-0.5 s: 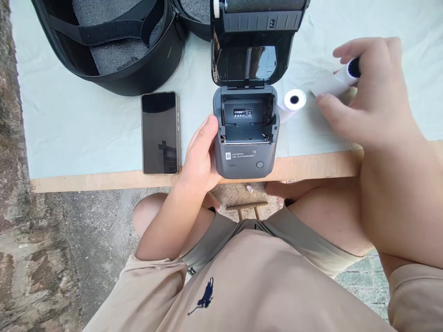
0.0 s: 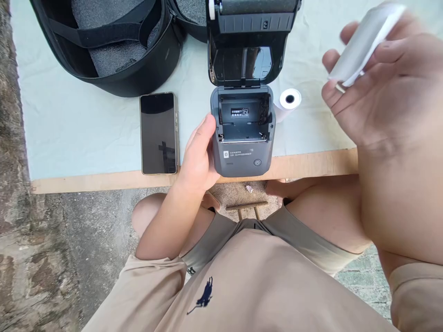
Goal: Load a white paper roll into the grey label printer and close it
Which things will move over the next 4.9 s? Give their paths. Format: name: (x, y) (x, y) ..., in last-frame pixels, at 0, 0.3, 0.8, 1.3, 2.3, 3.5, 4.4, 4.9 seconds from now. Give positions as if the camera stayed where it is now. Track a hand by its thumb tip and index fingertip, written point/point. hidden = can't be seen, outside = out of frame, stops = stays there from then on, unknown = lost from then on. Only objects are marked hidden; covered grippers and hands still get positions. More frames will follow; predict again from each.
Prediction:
thin white paper roll with wide black core: (365, 44) (324, 69) (252, 112) (243, 122) (250, 139) (249, 161) (246, 132) (250, 132)
left hand: (211, 112)/(239, 108) (208, 111)/(239, 107) (233, 123)/(235, 109) (232, 121)/(235, 110) (246, 159)/(221, 95) (202, 107)/(236, 112) (219, 119)/(234, 121) (223, 122)/(238, 115)

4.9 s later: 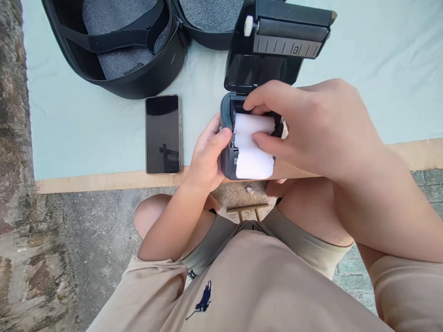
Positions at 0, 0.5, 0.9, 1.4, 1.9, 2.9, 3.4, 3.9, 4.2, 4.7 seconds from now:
grey label printer: (251, 131) (248, 130) (249, 129) (249, 128) (245, 127) (239, 126) (245, 126) (248, 130) (246, 131) (244, 129)
white paper roll with narrow core: (290, 105) (290, 105) (290, 105) (290, 105) (288, 106) (310, 96) (310, 75) (264, 116) (257, 125) (244, 130)
thin white paper roll with wide black core: (254, 132) (383, 40) (366, 59) (334, 72) stops
left hand: (229, 122)/(242, 115) (221, 122)/(242, 113) (222, 121)/(241, 110) (223, 123)/(241, 110) (216, 120)/(235, 112) (211, 118)/(231, 119) (220, 118)/(237, 109) (231, 119)/(243, 115) (231, 120)/(243, 114) (221, 116)/(234, 113)
right hand: (263, 134)/(253, 113) (391, 42)/(351, 30) (323, 72)/(343, 63) (315, 100)/(337, 44) (290, 122)/(277, 97) (290, 97)/(292, 82) (287, 108)/(306, 21) (274, 106)/(258, 110) (264, 118)/(259, 127) (251, 147)/(249, 151)

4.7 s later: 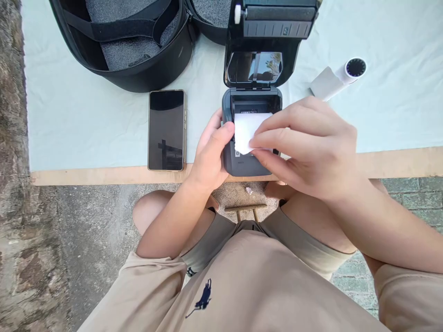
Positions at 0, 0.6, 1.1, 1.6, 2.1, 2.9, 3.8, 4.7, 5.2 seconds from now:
grey label printer: (252, 128) (249, 128) (256, 129) (257, 130) (255, 133) (254, 130) (260, 129) (259, 134) (252, 130)
white paper roll with narrow core: (252, 129) (251, 133) (256, 135) (258, 158) (253, 167) (256, 163) (257, 133) (261, 135) (377, 86)
left hand: (230, 114)/(242, 111) (246, 133)/(232, 103) (254, 154)/(228, 93) (255, 159)/(226, 93) (246, 132)/(245, 111) (205, 109)/(245, 107) (228, 115)/(248, 110) (239, 121)/(252, 112) (223, 113)/(244, 115)
right hand: (259, 147)/(256, 151) (261, 147)/(270, 102) (284, 125)/(304, 53) unknown

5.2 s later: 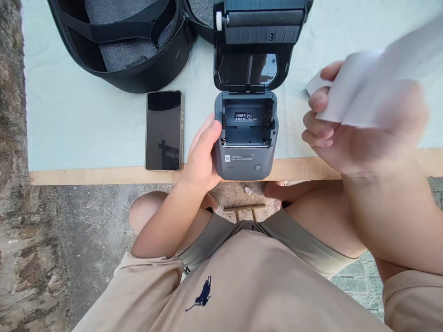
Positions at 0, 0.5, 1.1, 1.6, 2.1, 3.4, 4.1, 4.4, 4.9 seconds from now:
white paper roll with narrow core: (367, 88) (293, 116) stops
thin white paper roll with wide black core: (316, 85) (316, 85) (316, 85) (373, 68) hidden (246, 130) (254, 140) (254, 159) (250, 169)
left hand: (218, 114)/(239, 116) (216, 115)/(236, 112) (219, 112)/(241, 113) (221, 112)/(243, 106) (230, 113)/(244, 107) (243, 127)/(239, 110) (250, 151)/(238, 103) (247, 149)/(237, 107) (240, 131)/(246, 112)
right hand: (359, 89)/(319, 79) (276, 136)/(286, 114) (329, 100)/(352, 44) (369, 65)/(341, 56) unknown

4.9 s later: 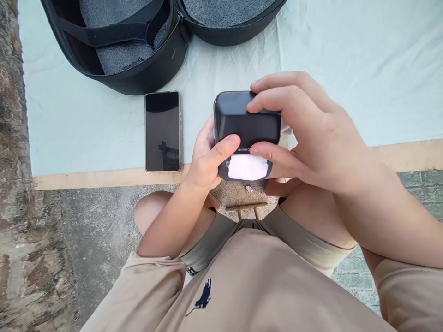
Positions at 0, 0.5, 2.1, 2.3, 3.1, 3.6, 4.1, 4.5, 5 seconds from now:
white paper roll with narrow core: (288, 114) (288, 114) (288, 114) (288, 114) (288, 114) (293, 113) (284, 101) (262, 119) (245, 128)
thin white paper roll with wide black core: (248, 167) (246, 158) hidden hidden (339, 71) stops
left hand: (238, 129)/(243, 110) (202, 108)/(234, 110) (224, 114)/(243, 116) (220, 113)/(243, 111) (221, 113)/(243, 111) (223, 112)/(243, 109) (228, 108)/(247, 105) (228, 111)/(246, 113) (228, 116)/(239, 106)

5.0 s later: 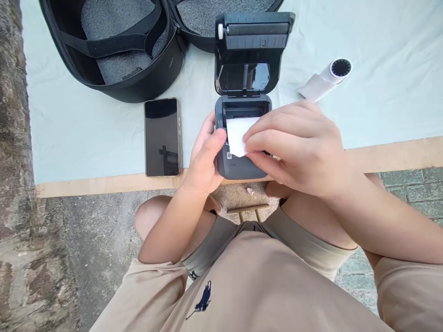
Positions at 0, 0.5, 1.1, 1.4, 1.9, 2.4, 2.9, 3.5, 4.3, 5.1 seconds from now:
white paper roll with narrow core: (243, 133) (245, 136) (250, 140) (247, 158) (244, 170) (248, 166) (246, 164) (251, 137) (337, 90) (311, 111)
left hand: (225, 121)/(236, 111) (245, 139)/(234, 111) (246, 163)/(213, 96) (243, 160)/(214, 98) (232, 130)/(238, 119) (210, 115)/(238, 112) (210, 112)/(237, 116) (232, 122)/(244, 112) (224, 121)/(240, 115) (219, 117)/(240, 109)
right hand: (249, 147)/(251, 153) (254, 152)/(255, 113) (276, 98)/(273, 81) (260, 132)/(257, 100) (248, 150)/(247, 100) (264, 131)/(247, 97) (254, 154)/(247, 94) (270, 100)/(283, 102) (324, 102)/(309, 82) (331, 111)/(302, 94)

